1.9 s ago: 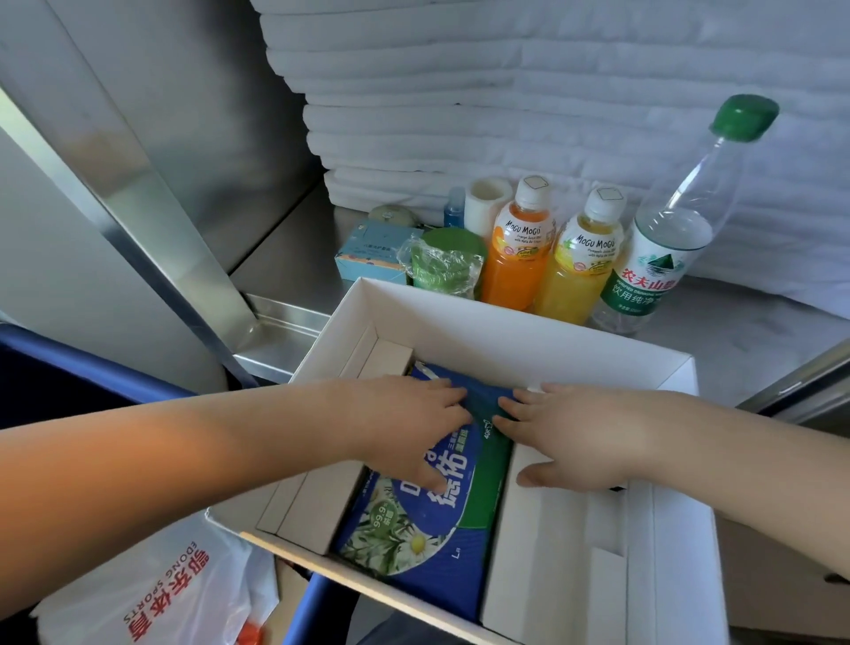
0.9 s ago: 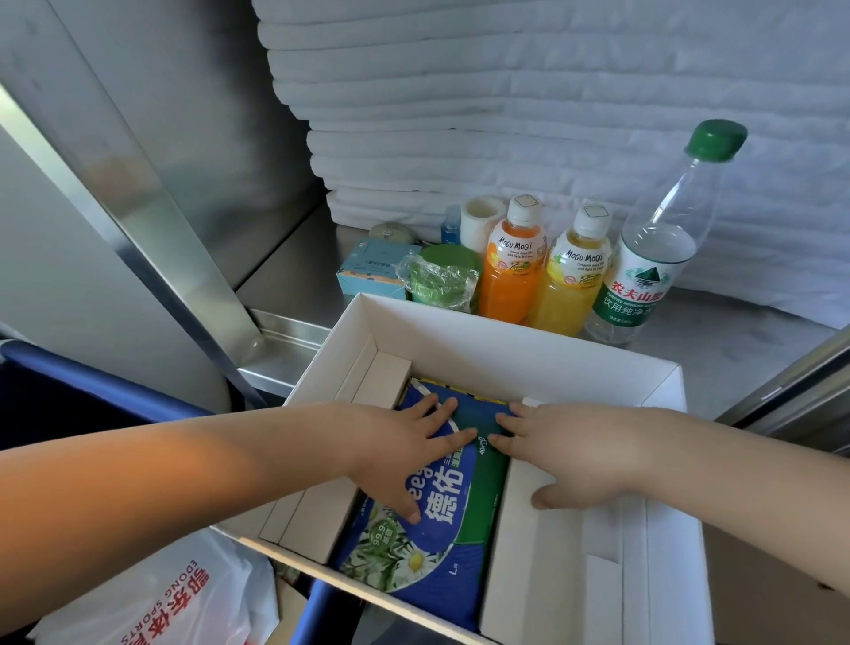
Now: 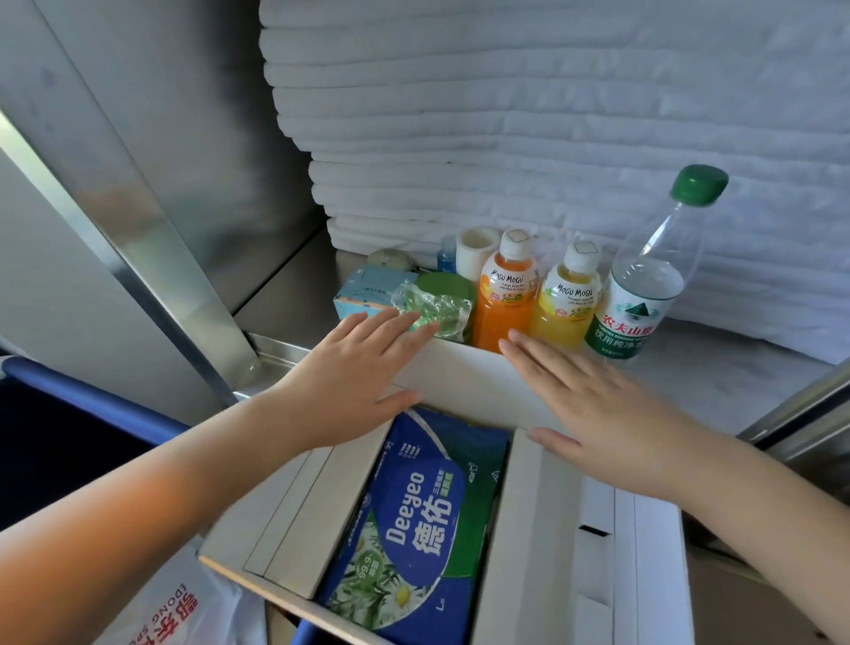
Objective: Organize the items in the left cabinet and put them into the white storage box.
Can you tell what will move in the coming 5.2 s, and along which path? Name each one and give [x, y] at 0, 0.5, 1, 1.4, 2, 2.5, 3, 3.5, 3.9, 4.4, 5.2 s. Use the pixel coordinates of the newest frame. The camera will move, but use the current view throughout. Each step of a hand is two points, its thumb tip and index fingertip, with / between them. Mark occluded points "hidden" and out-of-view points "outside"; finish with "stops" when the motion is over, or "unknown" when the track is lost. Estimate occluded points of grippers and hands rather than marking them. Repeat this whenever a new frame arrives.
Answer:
small blue spray bottle: [448, 258] [448, 258] [448, 258] [446, 257] [480, 273] [510, 445] [538, 503] [549, 598] [545, 630] outside [541, 601]
left hand: [424, 387]/[434, 313] [427, 279]/[436, 253] [444, 237]/[455, 220] [442, 240]/[444, 229] [460, 222]/[470, 209] [495, 390]/[505, 370] [540, 437]/[517, 402] [563, 545]/[541, 496] [557, 569]/[543, 525] [529, 583]/[549, 545] [459, 392]/[483, 359]
right hand: [519, 427]/[512, 335] [518, 419]/[506, 335] [516, 419]/[504, 336] [515, 418]/[502, 336] [519, 420]/[504, 337] [542, 420]/[523, 360] [532, 443]/[511, 430] [544, 539]/[542, 527] [552, 546]/[542, 550] [587, 544]/[575, 569] [548, 411]/[535, 343]

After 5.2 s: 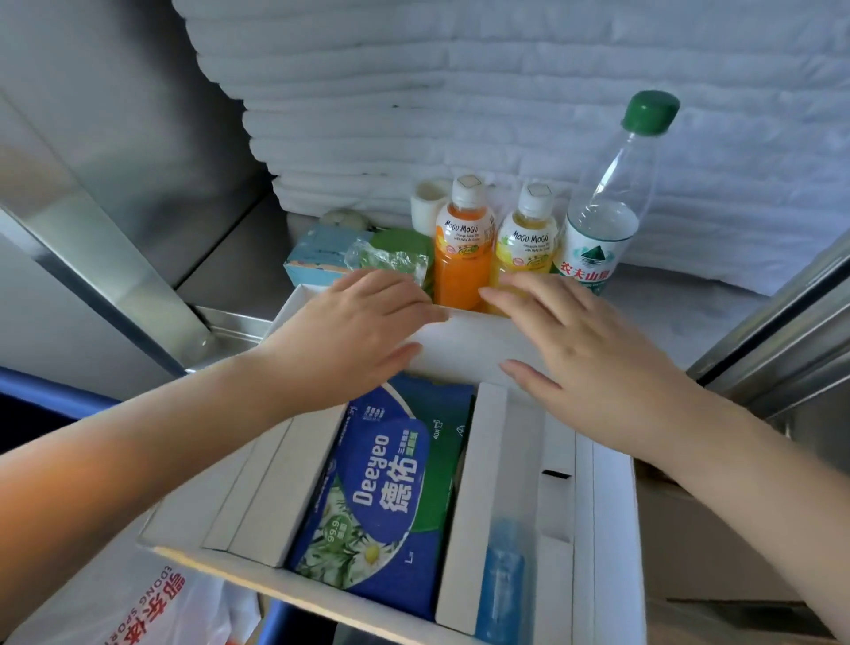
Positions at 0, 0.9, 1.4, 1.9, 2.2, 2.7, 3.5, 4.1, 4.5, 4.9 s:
pale green oval case with clip: [345, 219] hidden hidden [351, 215] [347, 215] [333, 149] [448, 279] [471, 415] [494, 469] [517, 464]
left hand: [415, 348]/[439, 313] [358, 210]/[347, 196] [364, 216]/[346, 216] [357, 216]/[331, 213] [356, 220]/[322, 203] [356, 182]/[311, 127] [477, 315]/[433, 230] [494, 440]/[476, 390] [504, 483]/[473, 450] [536, 488]/[481, 454]
right hand: [505, 360]/[490, 293] [489, 373]/[473, 291] [484, 370]/[472, 285] [484, 370]/[472, 285] [481, 370]/[472, 286] [479, 361]/[469, 280] [458, 328]/[459, 252] [498, 411]/[472, 381] [529, 413]/[517, 419] [531, 393]/[529, 403]

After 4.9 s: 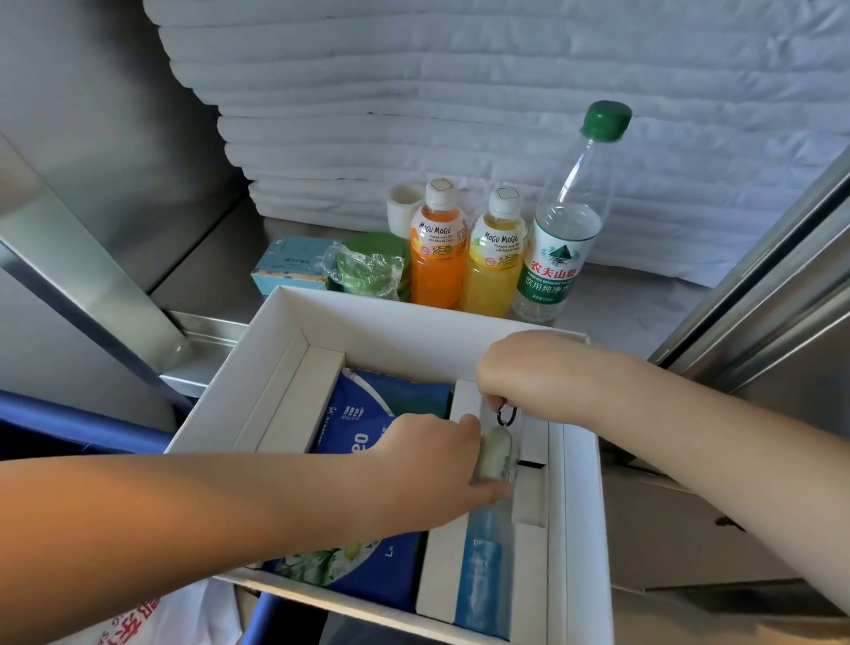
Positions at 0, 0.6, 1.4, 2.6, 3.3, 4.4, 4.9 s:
small light blue carton: [292, 266] [292, 266] [292, 266] [282, 208] [394, 407] [393, 388] [377, 394]
left hand: [512, 479]/[459, 448] [519, 487]/[474, 439] [378, 306]/[392, 296] [295, 251]/[275, 165] [403, 453]/[417, 351] [387, 445]/[429, 384] [412, 294]/[430, 261]
right hand: [505, 388]/[504, 397] [514, 391]/[497, 394] [474, 362]/[455, 289] [468, 364]/[456, 284] [470, 367]/[456, 290] [469, 363]/[457, 287] [490, 314]/[492, 256]

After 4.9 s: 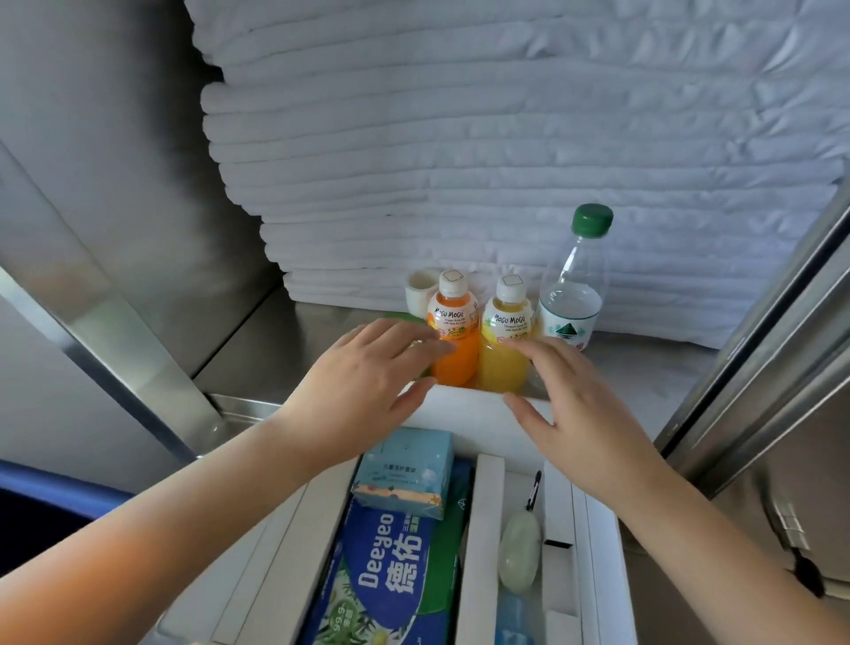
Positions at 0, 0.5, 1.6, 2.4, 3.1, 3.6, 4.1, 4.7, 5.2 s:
clear water bottle with green cap: [571, 305] [565, 302] [527, 288] [484, 316] [457, 443] stops
white paper roll: [421, 294] [421, 294] [421, 294] [421, 294] [421, 294] [421, 294] [422, 295] [397, 273] [313, 396]
left hand: [430, 378]/[446, 346] [433, 381]/[442, 337] [445, 310]/[433, 210] [395, 244]/[388, 208] [382, 419]/[371, 398] [375, 394]/[371, 383] [423, 291]/[428, 270] [392, 251]/[381, 243] [334, 346]/[329, 338]
right hand: [503, 393]/[501, 339] [548, 281]/[631, 211] [516, 319]/[548, 203] [485, 385]/[507, 280] [475, 486]/[463, 415] [481, 499]/[469, 431] [470, 491]/[457, 421] [470, 491]/[457, 421] [480, 502]/[468, 431]

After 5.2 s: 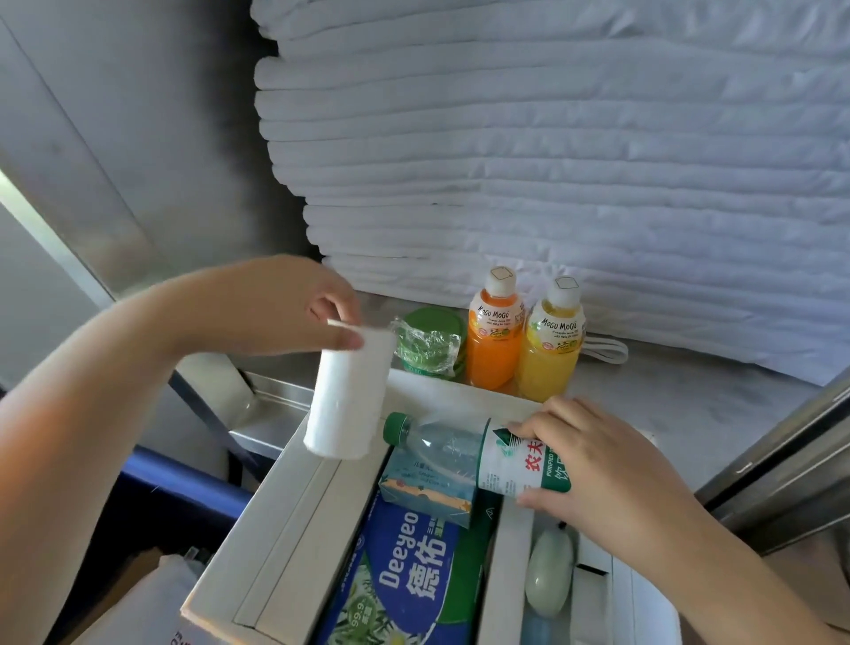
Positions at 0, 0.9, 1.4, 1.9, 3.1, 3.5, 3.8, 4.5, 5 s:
white paper roll: [349, 391] [357, 463] [368, 450] [367, 473] [367, 454] stops
orange Mogu Mogu drink bottle: [495, 331] [495, 331] [495, 331] [495, 331] [495, 331] [497, 334] [497, 335] [448, 314] [447, 297]
yellow Mogu Mogu drink bottle: [552, 340] [552, 340] [552, 340] [552, 340] [552, 340] [549, 341] [548, 343] [624, 356] [641, 347]
left hand: [376, 342]/[369, 331] [387, 446]/[378, 418] [351, 526]/[367, 431] [373, 497]/[405, 400] [471, 332]/[476, 265] [515, 310]/[520, 251] [508, 330]/[526, 257] [452, 315]/[474, 246] [497, 323]/[527, 258]
right hand: [513, 518]/[505, 441] [510, 507]/[502, 433] [512, 505]/[505, 431] [533, 494]/[519, 434] [549, 387]/[551, 336] [545, 328]/[562, 266] [548, 336]/[566, 275] [635, 358]/[662, 286] [555, 361]/[560, 317]

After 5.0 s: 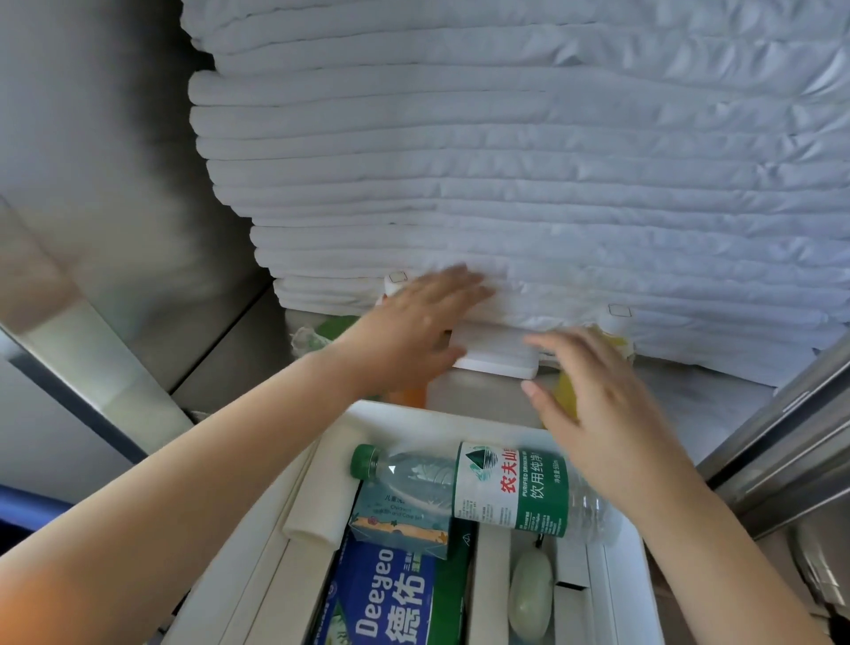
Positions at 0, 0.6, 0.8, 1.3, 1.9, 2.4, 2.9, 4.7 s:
white power bank with cable loop: [495, 351] [503, 352] [503, 354] [502, 362] [501, 346] [488, 344] [465, 428] outside
left hand: [463, 344]/[488, 278] [479, 369]/[489, 321] [488, 372]/[486, 334] [486, 384]/[485, 329] [493, 366]/[496, 301] [487, 379]/[465, 286] [459, 489]/[425, 392] outside/[388, 604]
right hand: [524, 383]/[525, 337] [511, 431]/[502, 427] [511, 431]/[508, 431] [511, 432]/[510, 438] [513, 428]/[514, 437] [513, 429]/[506, 423] [506, 453]/[512, 390] [516, 589]/[506, 579]

